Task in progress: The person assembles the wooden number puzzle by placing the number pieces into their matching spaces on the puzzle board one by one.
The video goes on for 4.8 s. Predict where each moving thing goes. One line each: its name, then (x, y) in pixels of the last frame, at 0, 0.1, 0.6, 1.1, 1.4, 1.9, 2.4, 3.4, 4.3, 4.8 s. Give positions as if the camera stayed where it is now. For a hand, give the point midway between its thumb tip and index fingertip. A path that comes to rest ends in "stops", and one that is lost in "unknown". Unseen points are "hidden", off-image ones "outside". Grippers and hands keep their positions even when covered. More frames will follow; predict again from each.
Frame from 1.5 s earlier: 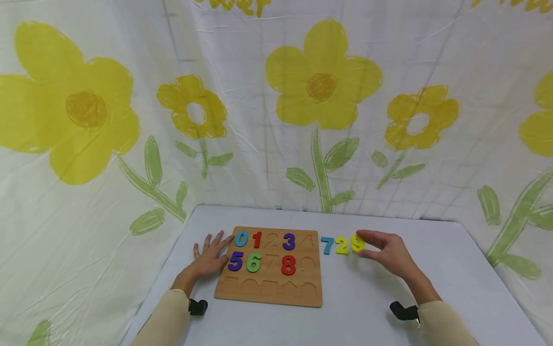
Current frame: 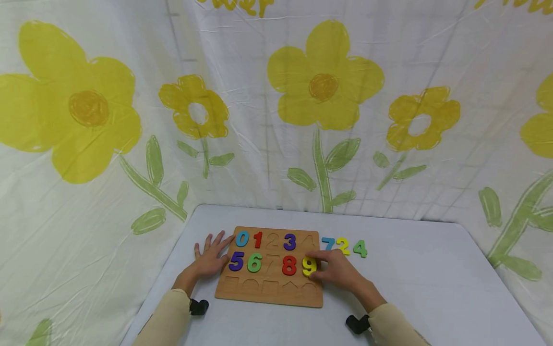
green number 4 piece: (360, 249) (360, 249) (360, 249) (360, 249) (360, 249) (360, 249) (360, 249) (360, 247) (357, 245) (343, 239)
right hand: (303, 266) (302, 267) (301, 266) (309, 261) (323, 254) (346, 250) (362, 249) (358, 247) (356, 245) (342, 239)

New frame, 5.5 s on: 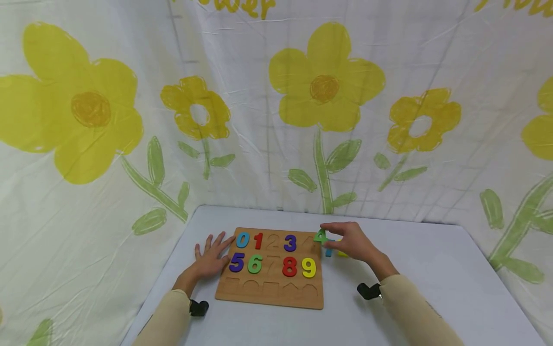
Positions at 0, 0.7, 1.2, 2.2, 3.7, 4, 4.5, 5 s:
green number 4 piece: (321, 236) (310, 241) stops
yellow number 2 piece: (341, 253) (341, 253) (341, 253) (341, 253) (343, 248) (343, 247) (342, 245) (328, 234)
right hand: (318, 237) (307, 240) (305, 244) (322, 237) (341, 247) (340, 247) (339, 245) (325, 235)

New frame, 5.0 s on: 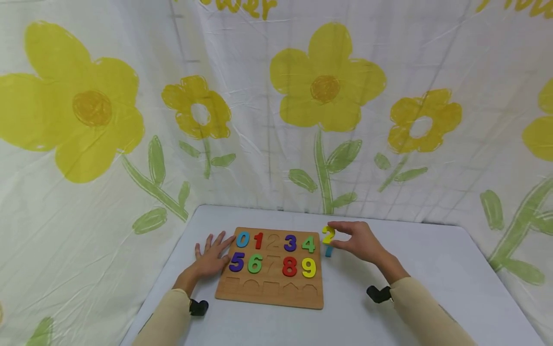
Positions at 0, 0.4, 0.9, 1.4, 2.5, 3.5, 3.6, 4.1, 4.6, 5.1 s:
yellow number 2 piece: (328, 235) (305, 229) (284, 233) (274, 238) stops
right hand: (325, 235) (302, 230) (279, 232) (270, 237) (269, 239) (317, 239) (321, 240) (326, 244) stops

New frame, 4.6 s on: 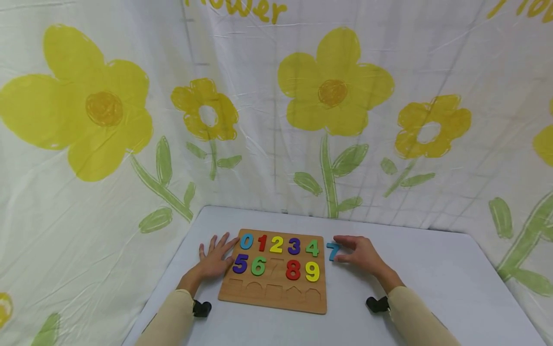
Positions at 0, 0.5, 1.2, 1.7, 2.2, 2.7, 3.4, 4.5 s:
blue number 7 piece: (334, 251) (333, 250) (322, 247) (299, 250) (282, 261) (276, 265) stops
right hand: (330, 249) (328, 250) (318, 247) (293, 251) (275, 261) (269, 268) (267, 269) (347, 250)

